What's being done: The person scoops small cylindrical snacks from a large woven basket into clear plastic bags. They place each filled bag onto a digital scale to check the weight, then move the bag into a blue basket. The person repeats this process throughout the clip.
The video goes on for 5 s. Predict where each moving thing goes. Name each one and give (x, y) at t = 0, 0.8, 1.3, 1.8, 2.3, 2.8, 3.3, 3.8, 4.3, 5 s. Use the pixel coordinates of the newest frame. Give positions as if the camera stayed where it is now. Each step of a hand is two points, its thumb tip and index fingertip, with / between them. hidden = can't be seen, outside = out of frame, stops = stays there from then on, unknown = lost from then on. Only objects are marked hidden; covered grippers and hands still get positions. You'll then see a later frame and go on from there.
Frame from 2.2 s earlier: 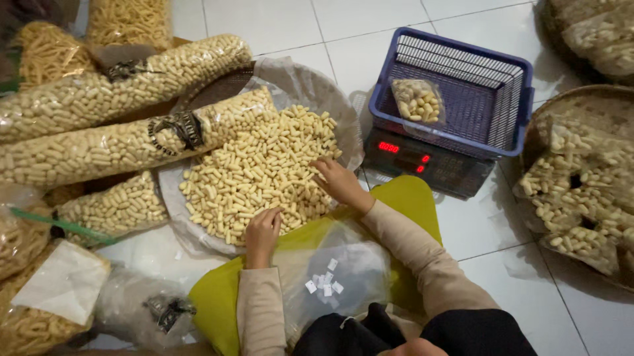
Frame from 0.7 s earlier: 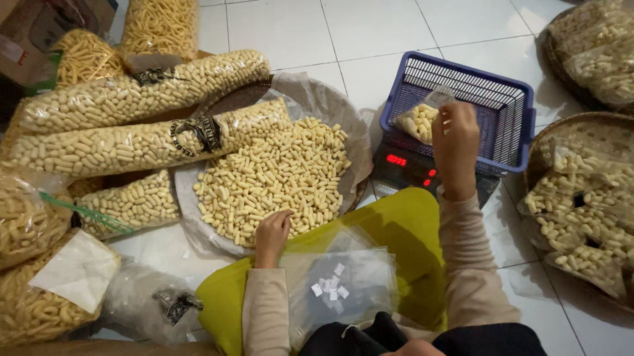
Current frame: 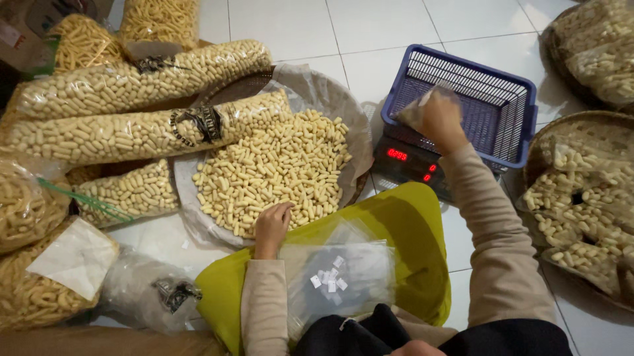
small clear bag of snacks: (420, 111) (434, 115) (434, 115) (443, 107) (595, 120) outside (597, 140) (597, 144) (597, 144) hidden
round woven bamboo tray: (586, 203) (586, 203) (586, 203) (586, 203) (586, 203) (586, 203) (586, 203) (620, 157) (628, 165) (624, 161)
left hand: (289, 211)/(291, 205) (288, 211)/(290, 206) (286, 210)/(287, 206) (280, 259)/(279, 253) (268, 258)/(264, 248) (256, 252)/(254, 243) (260, 248)/(258, 241) (261, 248)/(260, 241) (261, 249)/(261, 242) (263, 244)/(262, 238)
right hand: (410, 111)/(429, 106) (319, 184)/(314, 172) (340, 168)/(337, 157) (450, 125)/(451, 126) outside outside (623, 137)/(631, 141) (533, 141)/(533, 145) (534, 160)/(534, 166) (546, 228)/(560, 225)

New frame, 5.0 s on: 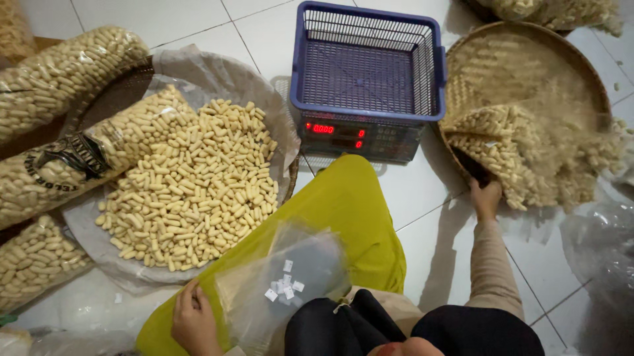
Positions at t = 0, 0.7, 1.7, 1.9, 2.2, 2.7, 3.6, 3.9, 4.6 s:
round woven bamboo tray: (526, 111) (535, 120) (522, 115) (514, 120) (512, 124) (514, 133) (522, 143) (506, 180) (506, 180)
left hand: (199, 288)/(196, 281) (200, 288)/(197, 280) (198, 290)/(194, 282) (197, 291)/(194, 284) (199, 292)/(194, 286) (198, 292)/(194, 285) (199, 294)/(195, 287) (214, 293)/(205, 286) (224, 302)/(216, 302)
right hand: (471, 172)/(482, 165) (480, 168)/(482, 172) (451, 133)/(468, 119) (455, 142)/(469, 133) (446, 150)/(458, 143) (430, 155)/(435, 147) (475, 199)/(476, 195) (428, 195)/(441, 192) (359, 186)/(362, 175)

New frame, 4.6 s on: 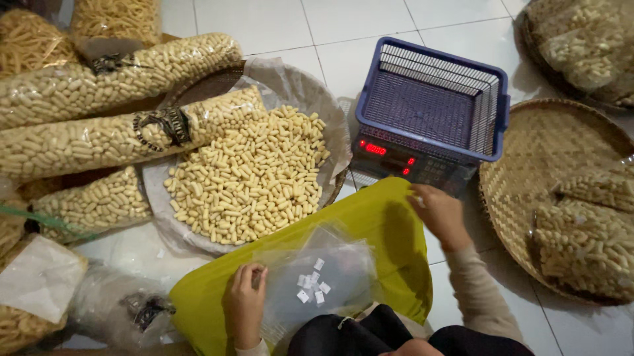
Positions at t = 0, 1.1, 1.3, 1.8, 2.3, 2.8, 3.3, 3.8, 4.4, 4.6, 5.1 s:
small clear plastic bag: (307, 272) (222, 231) (224, 199) (224, 207) (229, 211) (250, 201) (255, 193) (258, 192) (264, 186) (260, 186) (256, 188)
left hand: (264, 272)/(257, 270) (142, 255)/(137, 255) (157, 219)/(152, 219) (167, 214)/(166, 212) (187, 208)/(165, 207) (268, 206)/(263, 189) (257, 201)/(257, 200) (262, 203)/(261, 199) (276, 200)/(270, 188) (275, 198)/(268, 184) (269, 199)/(269, 194)
right hand: (407, 201)/(411, 192) (281, 222)/(271, 195) (273, 177)/(268, 153) (274, 184)/(266, 182) (271, 188)/(271, 192) (273, 187)/(268, 181) (270, 195)/(270, 192) (270, 196)/(266, 192) (273, 182)/(275, 186) (272, 187)/(273, 193) (268, 193)/(272, 194)

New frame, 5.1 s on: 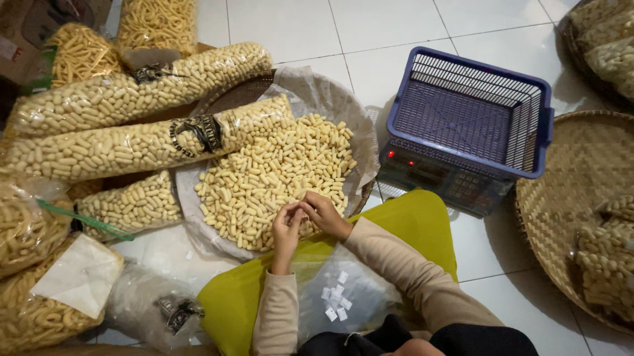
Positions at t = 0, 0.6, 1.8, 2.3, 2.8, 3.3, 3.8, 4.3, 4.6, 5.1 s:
small clear plastic bag: (287, 200) (270, 201) (165, 236) (231, 205) (251, 192) (264, 189) (266, 191) (245, 202) (250, 208) (246, 193)
left hand: (299, 211)/(300, 205) (280, 216)/(281, 196) (144, 246)/(145, 227) (219, 207)/(218, 194) (277, 186)/(277, 177) (250, 188)/(251, 173) (259, 193)/(252, 175) (287, 198)/(273, 171) (282, 193)/(269, 169) (227, 202)/(229, 194)
right hand: (300, 205)/(304, 206) (298, 224)/(302, 225) (255, 238)/(223, 219) (275, 200)/(265, 187) (284, 179)/(285, 163) (291, 212)/(285, 175) (301, 197)/(291, 182) (299, 171)/(305, 152) (282, 187)/(280, 166) (291, 207)/(291, 176)

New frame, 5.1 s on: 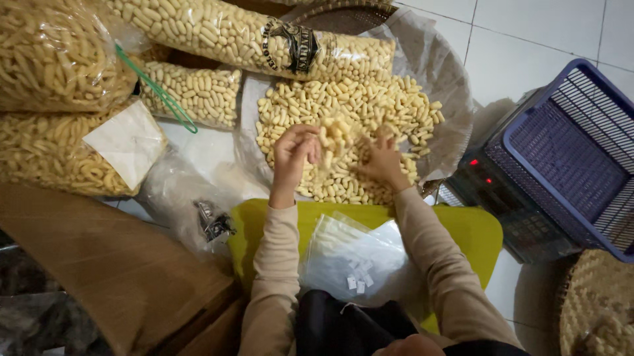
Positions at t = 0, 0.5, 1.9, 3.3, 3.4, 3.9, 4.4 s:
small clear plastic bag: (336, 138) (331, 142) (357, 140) (351, 130) (350, 127) (356, 144) (358, 133)
left hand: (312, 139)/(318, 132) (314, 138)/(322, 131) (347, 153)/(336, 147) (336, 153)/(333, 148) (330, 149)/(327, 145) (341, 155)/(339, 148) (353, 162)/(354, 153)
right hand: (353, 167)/(365, 136) (366, 157)/(368, 137) (370, 182)/(365, 152) (354, 190)/(346, 157) (356, 180)/(348, 155) (359, 161)/(367, 132) (354, 136)/(362, 105)

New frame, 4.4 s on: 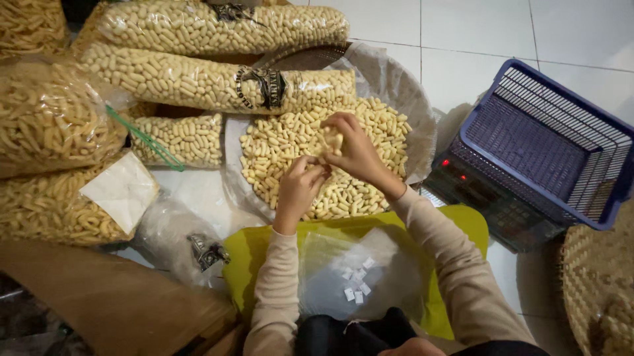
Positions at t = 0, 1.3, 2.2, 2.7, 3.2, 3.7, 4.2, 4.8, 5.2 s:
small clear plastic bag: (325, 148) (332, 154) (326, 149) (345, 166) (447, 135) (547, 142) (534, 145) stops
left hand: (325, 175)/(324, 167) (328, 175)/(325, 166) (309, 167)/(305, 161) (341, 178)/(339, 171) (295, 186)/(297, 178) (286, 173)/(278, 165) (289, 174)/(281, 165) stops
right hand: (322, 151)/(323, 123) (352, 142)/(351, 136) (340, 206)/(337, 183) (361, 163)/(367, 163) (492, 124)/(481, 118) (597, 180)/(592, 169) (563, 170)/(559, 157) (549, 169)/(565, 168) (421, 174)/(423, 161)

